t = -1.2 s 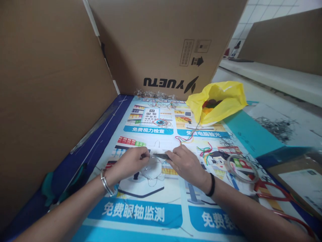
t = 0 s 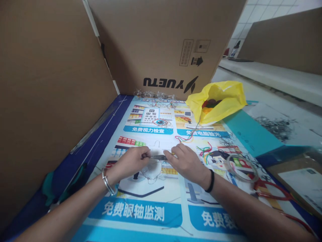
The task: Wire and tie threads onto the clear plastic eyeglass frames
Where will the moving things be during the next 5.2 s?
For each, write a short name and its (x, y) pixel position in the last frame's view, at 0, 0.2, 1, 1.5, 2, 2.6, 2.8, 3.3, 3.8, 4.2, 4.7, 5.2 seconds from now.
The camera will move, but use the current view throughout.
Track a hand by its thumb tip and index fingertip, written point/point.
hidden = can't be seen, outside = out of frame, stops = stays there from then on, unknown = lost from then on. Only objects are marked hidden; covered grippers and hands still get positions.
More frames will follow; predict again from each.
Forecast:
needle-nose pliers with yellow handles: (164, 157) (164, 156) (163, 154) (164, 153) (166, 154) (164, 156) (164, 156) (164, 156) (165, 155) (168, 151) (162, 157) (162, 157)

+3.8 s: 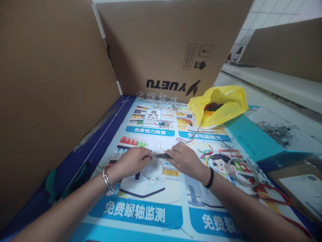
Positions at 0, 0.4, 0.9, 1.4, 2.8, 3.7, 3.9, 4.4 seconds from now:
right hand: (168, 160)/(166, 153) (173, 155)/(171, 150) (170, 156)/(165, 154) (170, 156)/(165, 154) (171, 158)/(165, 154) (170, 157)/(169, 158) (170, 158)/(170, 159) (174, 155)/(172, 155)

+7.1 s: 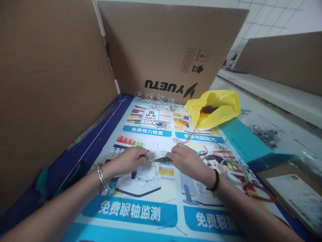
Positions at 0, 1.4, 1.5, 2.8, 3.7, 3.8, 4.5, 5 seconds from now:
right hand: (171, 158)/(170, 158) (172, 163)/(168, 160) (172, 161)/(168, 159) (166, 161)/(165, 159) (164, 162)/(166, 161) (164, 162)/(166, 161) (169, 159)/(167, 159) (169, 162)/(165, 158)

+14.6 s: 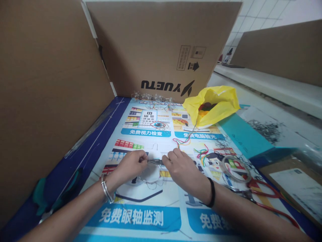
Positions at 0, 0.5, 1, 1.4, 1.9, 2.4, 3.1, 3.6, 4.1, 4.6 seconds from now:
needle-nose pliers with yellow handles: (160, 162) (171, 160) (168, 164) (163, 165) (157, 167) (156, 168) (158, 164) (154, 167) (158, 168) (161, 164)
right hand: (168, 162)/(165, 161) (176, 162)/(178, 163) (174, 167)/(175, 168) (173, 165)/(171, 167) (165, 166)/(165, 169) (166, 168)/(166, 171) (168, 161)/(168, 165) (162, 168)/(162, 169) (169, 171)/(167, 171) (173, 164)/(172, 168)

